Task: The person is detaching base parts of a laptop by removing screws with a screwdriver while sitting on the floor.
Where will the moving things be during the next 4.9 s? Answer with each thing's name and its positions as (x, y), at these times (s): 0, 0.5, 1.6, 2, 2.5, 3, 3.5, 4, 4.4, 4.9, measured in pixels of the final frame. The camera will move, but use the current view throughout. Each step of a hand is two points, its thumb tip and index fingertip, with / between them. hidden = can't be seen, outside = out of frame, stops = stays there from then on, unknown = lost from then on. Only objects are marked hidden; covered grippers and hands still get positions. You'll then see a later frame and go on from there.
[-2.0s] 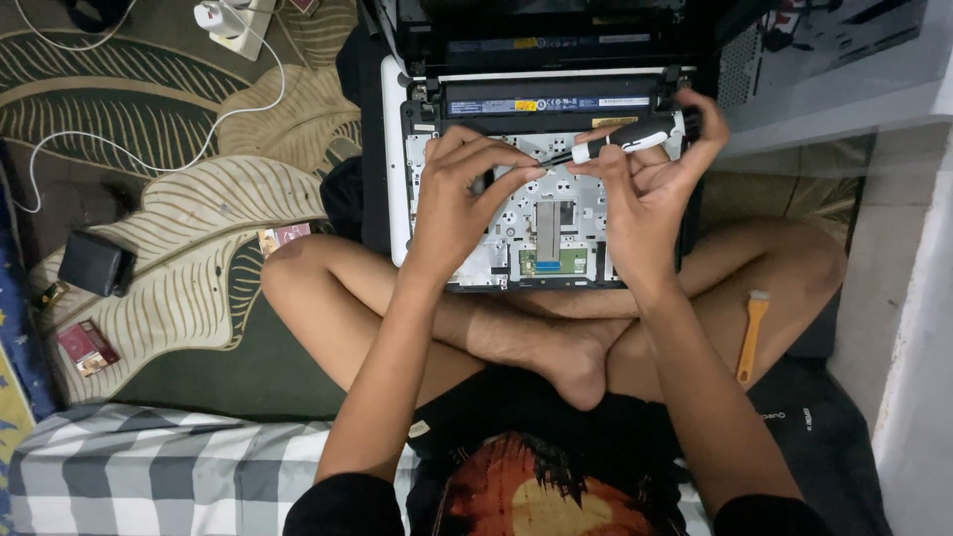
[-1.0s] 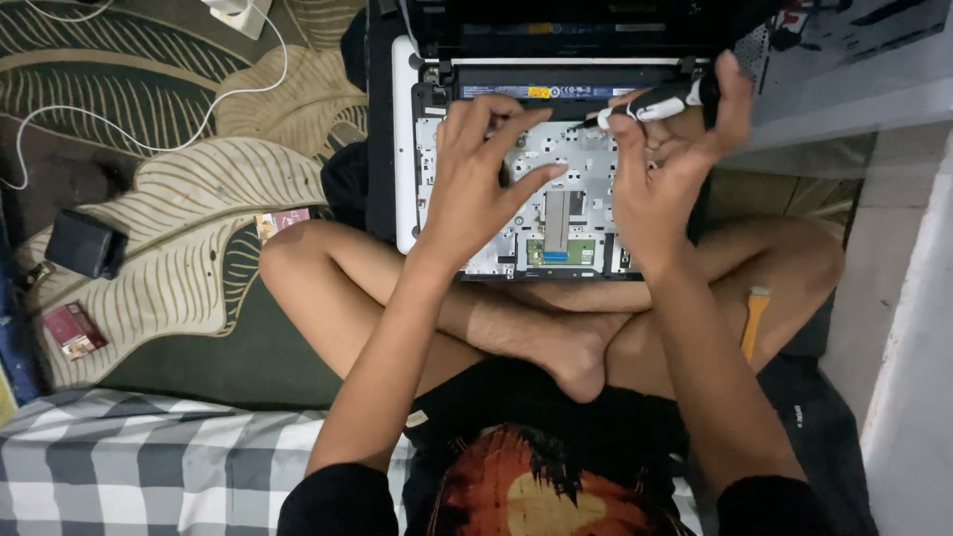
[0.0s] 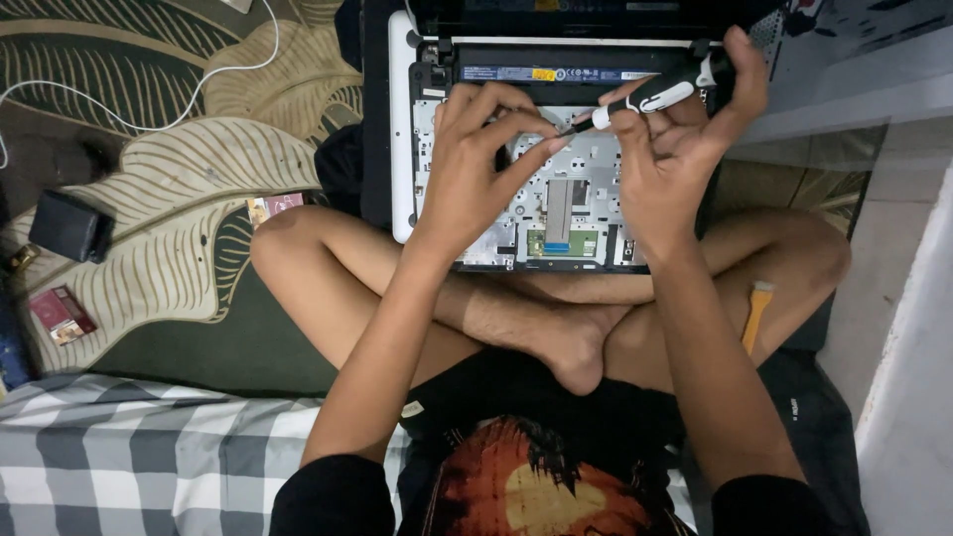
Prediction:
black and white screwdriver: (648, 97) (645, 103) (639, 111) (634, 115) (656, 88) (629, 92) (620, 99) stops
left hand: (562, 143)/(555, 128) (564, 149)/(556, 136) (564, 151)/(557, 138) (563, 152)/(555, 139) (571, 158)/(559, 102) stops
right hand: (630, 98)/(727, 46) (620, 104)/(721, 51) (619, 125)/(713, 59) (590, 135)/(695, 71) (617, 107)/(734, 66) (594, 110)/(684, 66) (577, 117)/(662, 77) (582, 118)/(645, 79) (600, 118)/(654, 87) (576, 118)/(649, 77)

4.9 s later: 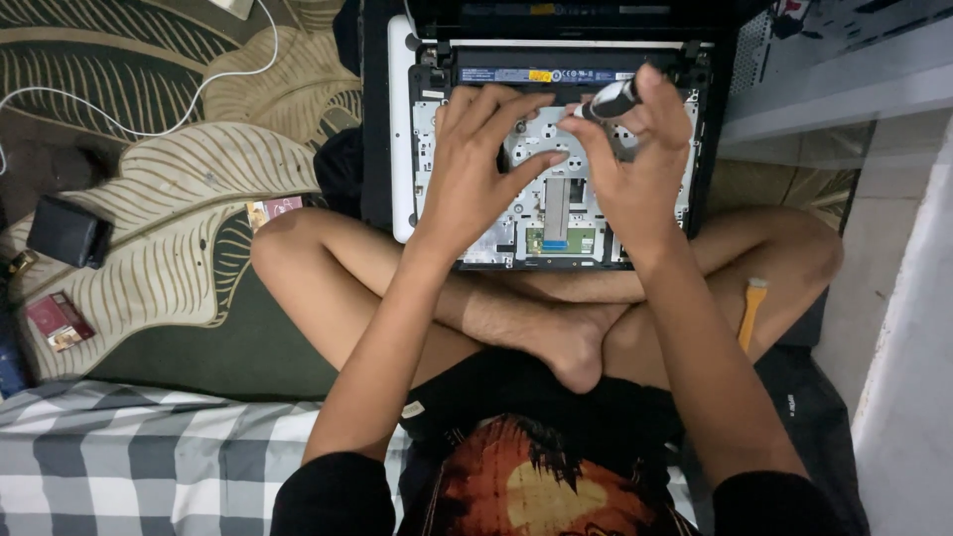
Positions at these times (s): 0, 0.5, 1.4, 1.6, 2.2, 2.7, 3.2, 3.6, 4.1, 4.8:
black and white screwdriver: (609, 100) (599, 101) (648, 123) (769, 174) outside outside (643, 199) stops
left hand: (566, 155)/(555, 96) (565, 155)/(553, 100) (566, 156)/(559, 112) (566, 154)/(561, 113) (579, 152)/(573, 114) (575, 152)/(571, 117) (582, 169)/(581, 144) (576, 157)/(575, 147) (581, 164)/(570, 155) (579, 168)/(569, 159)
right hand: (572, 117)/(642, 74) (593, 123)/(634, 73) (622, 111)/(635, 93) (714, 140)/(751, 128) outside outside (622, 203)/(631, 184) (627, 196)/(634, 180) stops

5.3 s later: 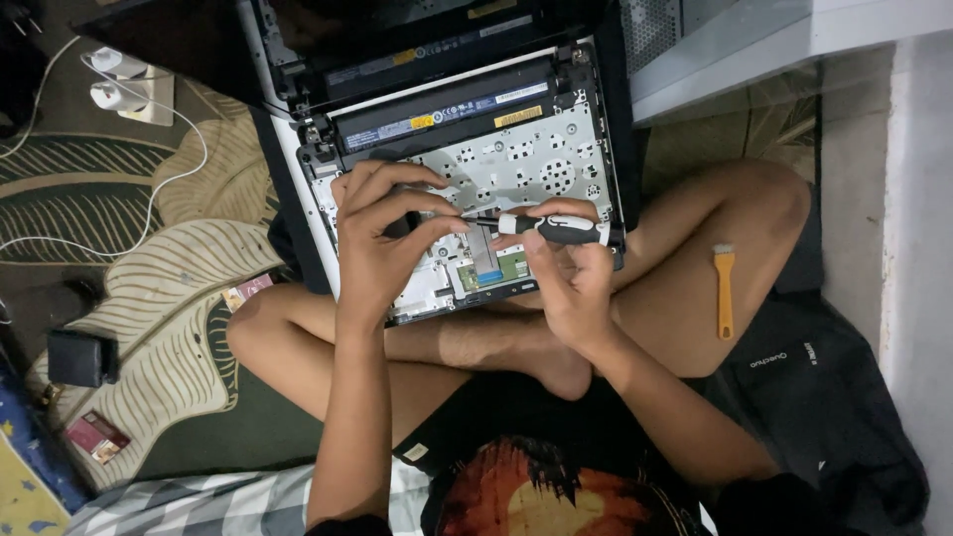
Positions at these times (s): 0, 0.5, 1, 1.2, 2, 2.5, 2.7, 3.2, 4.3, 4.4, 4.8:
black and white screwdriver: (552, 228) (549, 228) (552, 226) (560, 224) (560, 224) (737, 257) (698, 299) (625, 302) (618, 290) stops
left hand: (473, 219)/(457, 216) (474, 222)/(455, 218) (470, 225)/(455, 219) (470, 225)/(457, 209) (467, 223)/(458, 219) (444, 206)/(448, 205) (447, 205)/(444, 209) (453, 199)/(449, 204) (452, 191)/(448, 201) stops
right hand: (534, 234)/(533, 215) (534, 234)/(528, 220) (540, 232)/(538, 215) (548, 231)/(546, 214) (542, 230)/(547, 217) (721, 258)/(715, 245) (690, 306)/(678, 278) (621, 310)/(632, 258) (617, 303)/(632, 248) stops

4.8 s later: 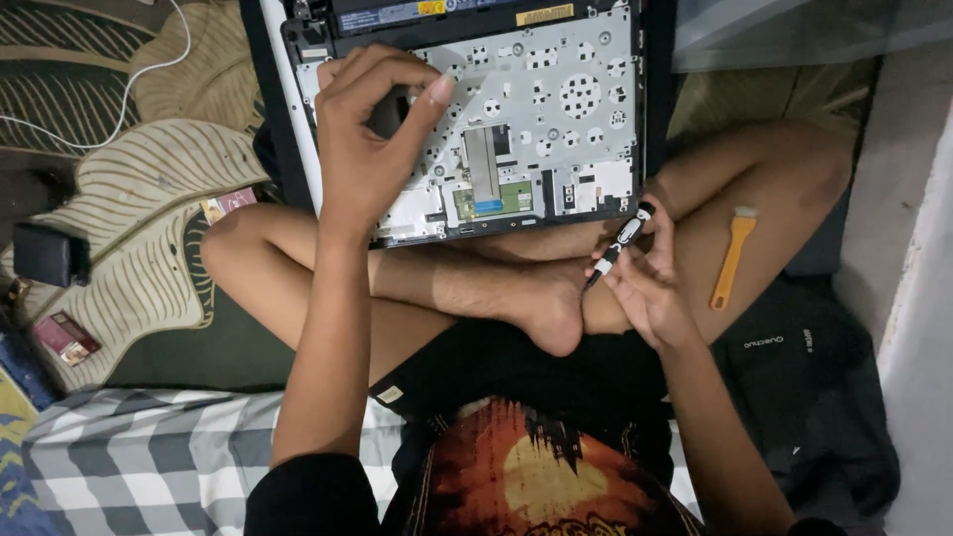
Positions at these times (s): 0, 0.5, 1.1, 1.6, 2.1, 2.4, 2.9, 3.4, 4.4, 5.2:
black and white screwdriver: (621, 243) (620, 243) (640, 253) (717, 175) (684, 191) (696, 211) (602, 107) (581, 81) (604, 78) (589, 86)
left hand: (447, 83)/(445, 99) (438, 83)/(439, 98) (422, 82)/(431, 95) (413, 81)/(431, 89) (173, 87)/(230, 148) (137, 200)/(217, 222) (278, 161)/(284, 181) stops
right hand: (618, 257)/(646, 195) (618, 254)/(643, 198) (633, 271)/(665, 206) (688, 184)/(826, 142) (662, 206)/(746, 139) (668, 227)/(775, 164) (592, 138)/(668, 78) (564, 116)/(639, 51) (591, 101)/(685, 54) (567, 102)/(658, 39)

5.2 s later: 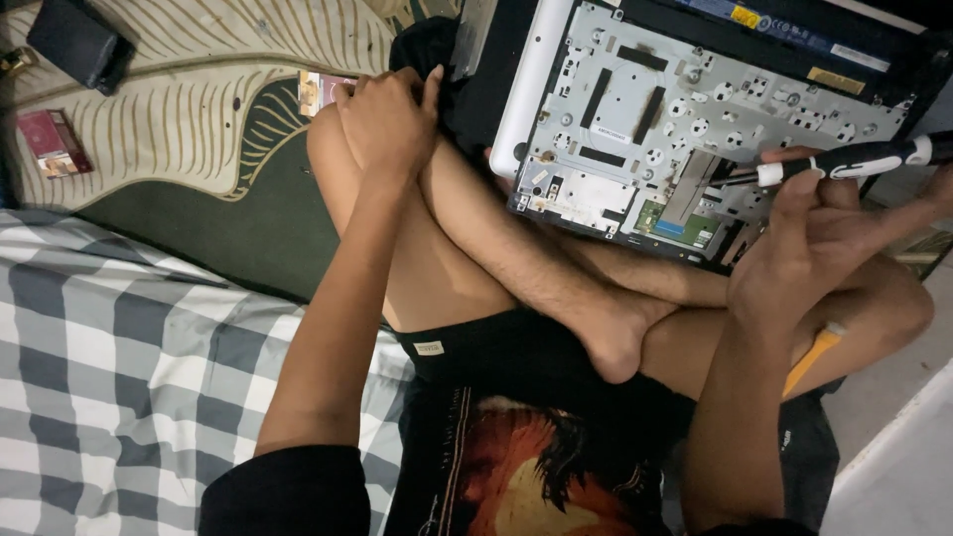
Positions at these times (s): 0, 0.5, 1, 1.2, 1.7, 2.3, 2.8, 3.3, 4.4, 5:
black and white screwdriver: (838, 164) (854, 163) outside outside outside (631, 1) (614, 9) (617, 11) (622, 4) (617, 1)
right hand: (805, 167)/(943, 157) (816, 174)/outside outside outside (633, 17)/outside (588, 27)/outside (605, 24)/outside (561, 36)/outside (608, 38)/outside (596, 24)/outside

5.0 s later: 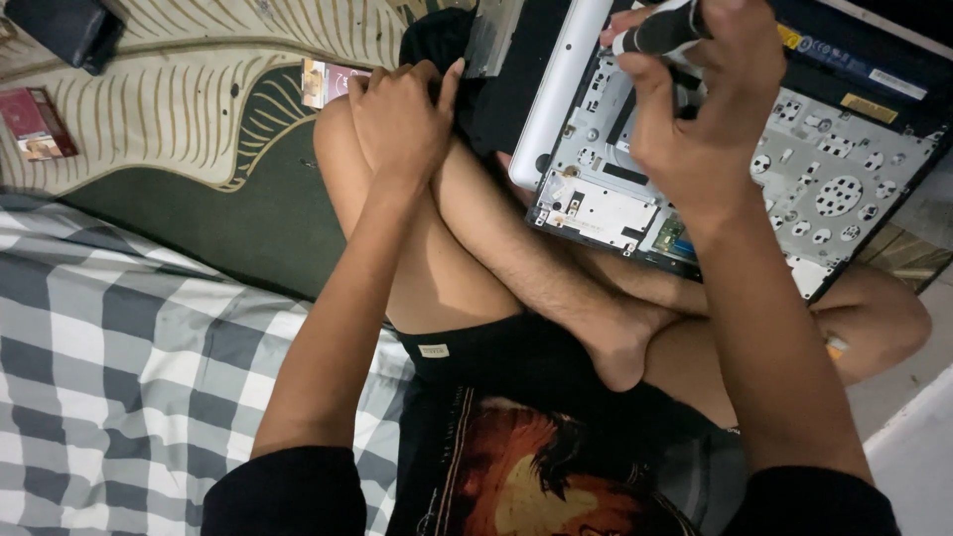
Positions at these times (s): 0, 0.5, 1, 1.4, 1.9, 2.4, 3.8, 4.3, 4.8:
black and white screwdriver: (661, 30) (713, 27) (812, 44) (758, 387) (672, 362) (677, 358) (684, 354) stops
right hand: (635, 50)/outside (686, 24)/(813, 2) (737, 29)/(799, 39) (727, 359)/(742, 368) (655, 350)/(661, 330) (655, 348)/(663, 331) (662, 345)/(669, 332) stops

